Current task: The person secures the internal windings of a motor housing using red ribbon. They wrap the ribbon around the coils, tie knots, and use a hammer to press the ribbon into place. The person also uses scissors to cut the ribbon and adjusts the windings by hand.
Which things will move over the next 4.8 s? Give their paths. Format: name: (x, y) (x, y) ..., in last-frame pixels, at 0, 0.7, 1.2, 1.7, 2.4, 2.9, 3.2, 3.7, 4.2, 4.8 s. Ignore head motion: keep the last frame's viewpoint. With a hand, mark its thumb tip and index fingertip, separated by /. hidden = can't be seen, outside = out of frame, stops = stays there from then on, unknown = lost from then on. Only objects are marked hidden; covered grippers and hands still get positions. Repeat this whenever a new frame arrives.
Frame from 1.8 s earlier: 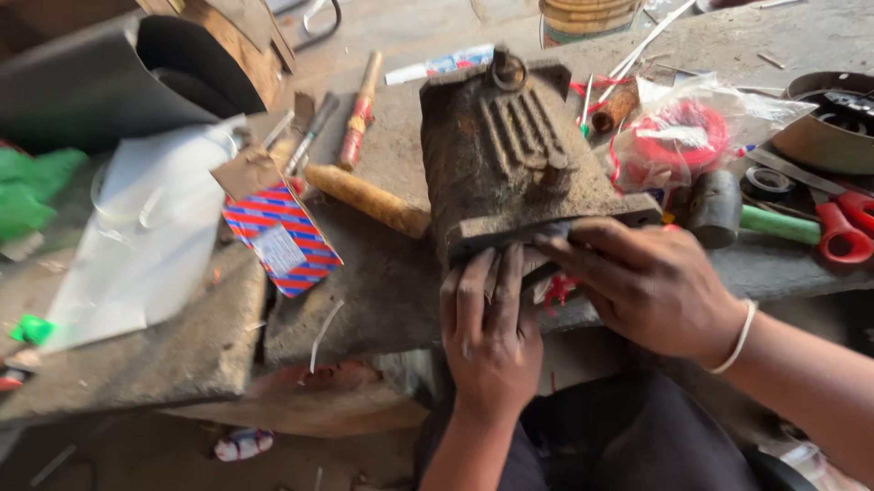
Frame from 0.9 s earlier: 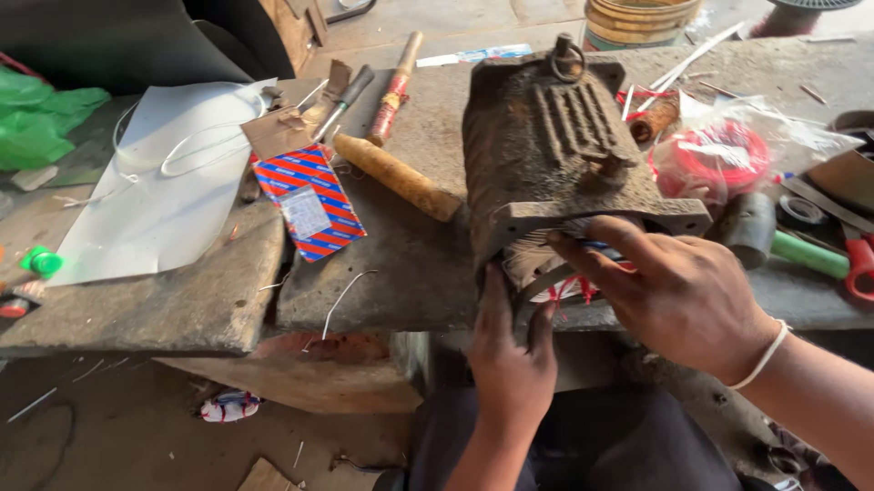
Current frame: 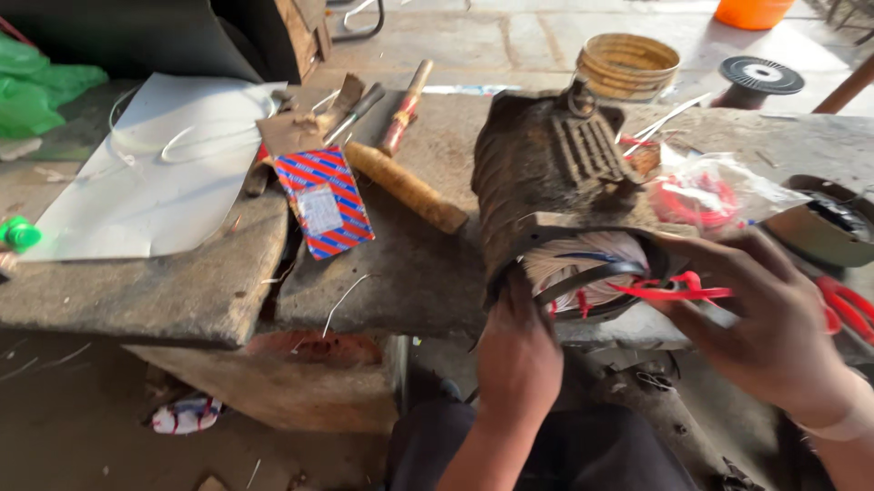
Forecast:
red ribbon strip: (676, 291) (711, 352) (719, 354) (710, 325) (709, 322) (705, 335) (678, 352) (649, 353) (638, 345) (709, 289)
black sleeved cable: (571, 281) (679, 196) (551, 261) (535, 276) stops
left hand: (547, 306)/(511, 264) (671, 124)/(673, 120) (499, 278)/(490, 253) (568, 344)/(571, 313) (584, 350)/(588, 337) (582, 258)/(607, 264) (562, 267)/(583, 258) (531, 359)/(534, 357) (567, 340)/(567, 327) (572, 278)/(575, 264)
right hand: (671, 311)/(673, 255) (724, 382)/(728, 354) (756, 369)/(736, 366) (737, 345)/(733, 326) (749, 369)/(754, 356) (752, 396)/(751, 377) (700, 412)/(708, 389) (631, 406)/(643, 401) (633, 397)/(643, 389) (710, 309)/(732, 319)

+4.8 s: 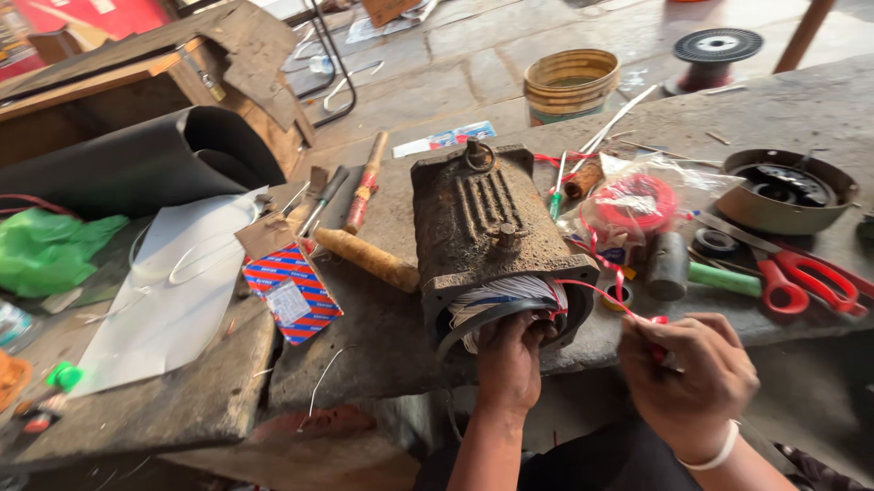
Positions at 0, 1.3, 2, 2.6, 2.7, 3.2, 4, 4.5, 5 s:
red ribbon strip: (621, 303) (538, 359) (527, 334) (522, 360) (536, 361) (557, 315) (538, 344) (547, 335) (548, 307)
left hand: (522, 310)/(521, 296) (534, 422)/(539, 419) (542, 368)/(559, 352) (515, 321)/(517, 312) (514, 317)/(514, 313) (505, 305)/(510, 310) (511, 301)/(523, 306) (514, 295)/(519, 310) (509, 301)/(513, 309)
right hand: (629, 321)/(646, 328) (539, 368)/(540, 323) (519, 405)/(508, 376) (528, 473)/(525, 455) (584, 425)/(569, 409) (582, 330)/(582, 305) (548, 311)/(553, 288) (563, 306)/(568, 287) (539, 342)/(542, 314)

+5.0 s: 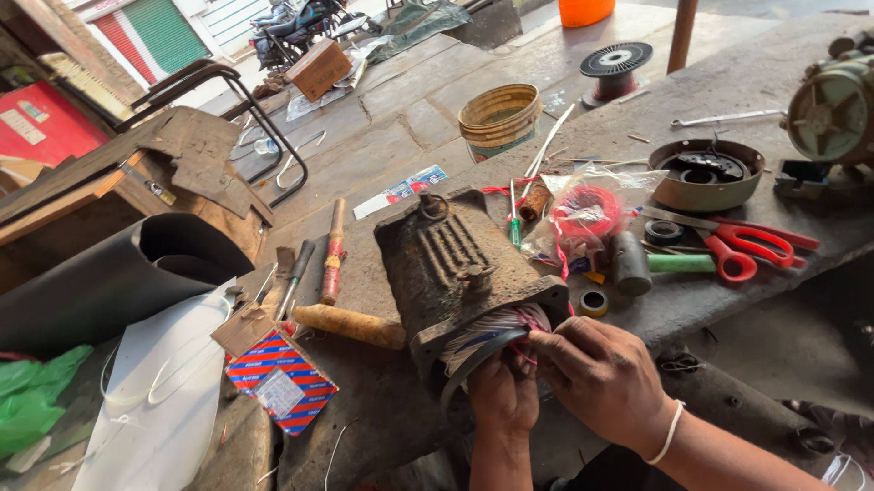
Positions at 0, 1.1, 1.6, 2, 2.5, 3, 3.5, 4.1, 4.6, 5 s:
red ribbon strip: (534, 327) (542, 341) (537, 347) (540, 357) (536, 355) (525, 348) (523, 374) (523, 360) (494, 363) (511, 381)
left hand: (498, 331)/(504, 338) (487, 338)/(497, 346) (489, 338)/(500, 346) (495, 334)/(502, 343) (497, 334)/(506, 349) (494, 334)/(504, 338) (489, 395)/(496, 385) (474, 388)/(481, 374) (465, 402)/(474, 392) (520, 416)/(522, 415)
right hand: (534, 363)/(530, 337) (563, 338)/(554, 317) (548, 330)/(546, 315) (543, 316)/(551, 310) (545, 328)/(545, 314) (533, 330)/(528, 302) (546, 396)/(537, 370) (547, 349)/(531, 347) (511, 402)/(487, 369) (533, 392)/(497, 401)

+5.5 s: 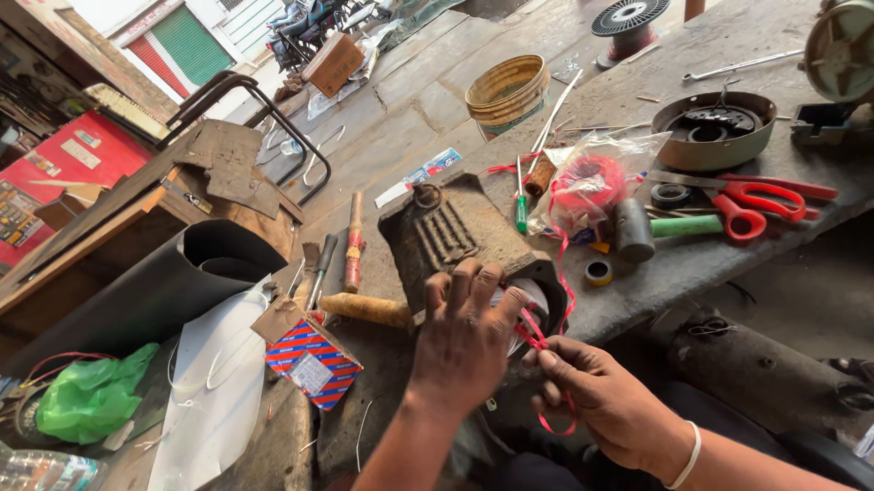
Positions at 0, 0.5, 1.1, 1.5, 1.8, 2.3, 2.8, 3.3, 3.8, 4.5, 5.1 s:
red ribbon strip: (541, 344) (540, 336) (497, 331) (498, 333) (504, 337) (537, 345) (568, 341) (525, 338) (526, 343) (535, 338) (544, 325)
left hand: (513, 321)/(519, 298) (516, 314)/(510, 301) (486, 328)/(485, 310) (478, 331)/(478, 295) (484, 327)/(489, 291) (497, 323)/(496, 293) (507, 314)/(507, 286) (512, 304)/(507, 282) (508, 323)/(509, 302) (519, 356)/(531, 356) (511, 311)/(517, 279)
right hand: (541, 351)/(527, 362) (558, 328)/(542, 340) (494, 353)/(512, 366) (495, 360)/(522, 375) (499, 362)/(522, 377) (574, 355)/(548, 381) (609, 369)/(602, 393) (572, 303)/(566, 358) (566, 306)/(568, 336) (517, 332)/(508, 326) (527, 330)/(519, 337)

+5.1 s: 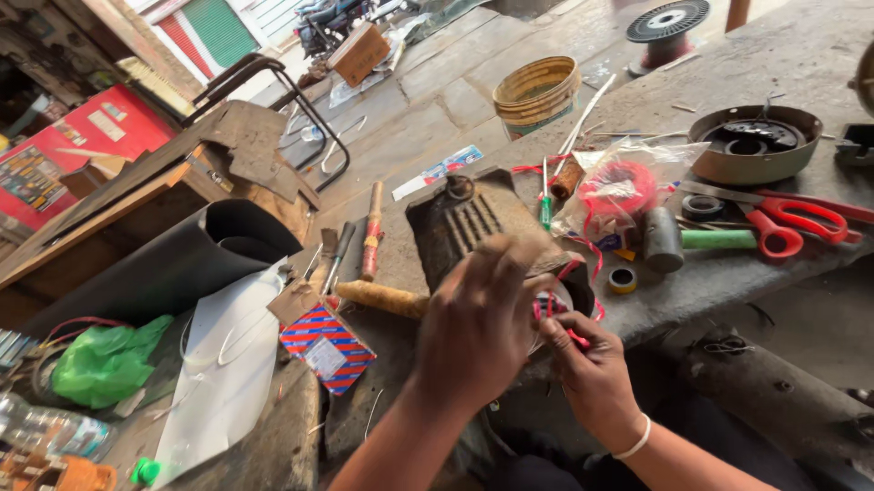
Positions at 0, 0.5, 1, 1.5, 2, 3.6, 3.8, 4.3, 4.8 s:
red ribbon strip: (568, 327) (577, 337) (564, 346) (566, 342) (568, 344) (545, 314) (541, 315) (556, 322) (573, 307)
left hand: (546, 308)/(555, 275) (539, 328)/(537, 319) (530, 340)/(523, 330) (540, 372)/(549, 383) (523, 295)/(545, 311) (481, 314)/(470, 306) (518, 355)/(502, 341) (539, 367)/(565, 376) (559, 379)/(565, 374)
right hand: (550, 331)/(541, 337) (554, 332)/(545, 338) (538, 345)/(526, 344) (550, 340)/(536, 336) (545, 361)/(532, 345) (574, 327)/(572, 312) (570, 298)/(578, 279) (554, 302)/(573, 280) (559, 318)/(578, 300)

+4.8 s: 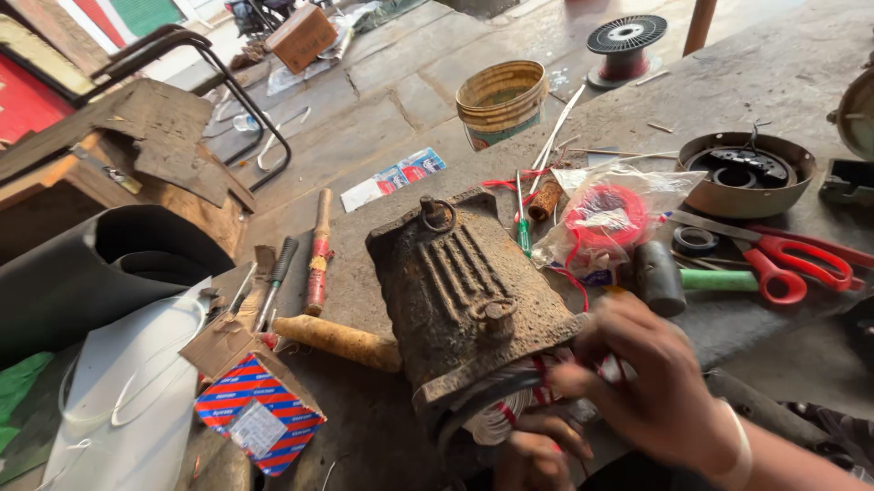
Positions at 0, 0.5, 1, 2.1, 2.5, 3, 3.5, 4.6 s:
red ribbon strip: (574, 368) (592, 383) (592, 383) (591, 412) (588, 402) (558, 418) (568, 422) (660, 408)
red-handled scissors: (761, 248) (761, 248) (751, 244) outside (565, 440) outside (793, 258) (773, 267)
left hand: (558, 458)/(560, 444) (551, 406)/(541, 368) (527, 415)/(523, 376) (530, 406)/(514, 415) (522, 399)/(515, 397) (483, 465)/(480, 454) outside outside/(596, 472)
right hand: (562, 388)/(586, 367) (789, 387)/(773, 352) (759, 267)/(776, 262) outside outside outside (808, 291)/(819, 270) (647, 457)/(619, 459)

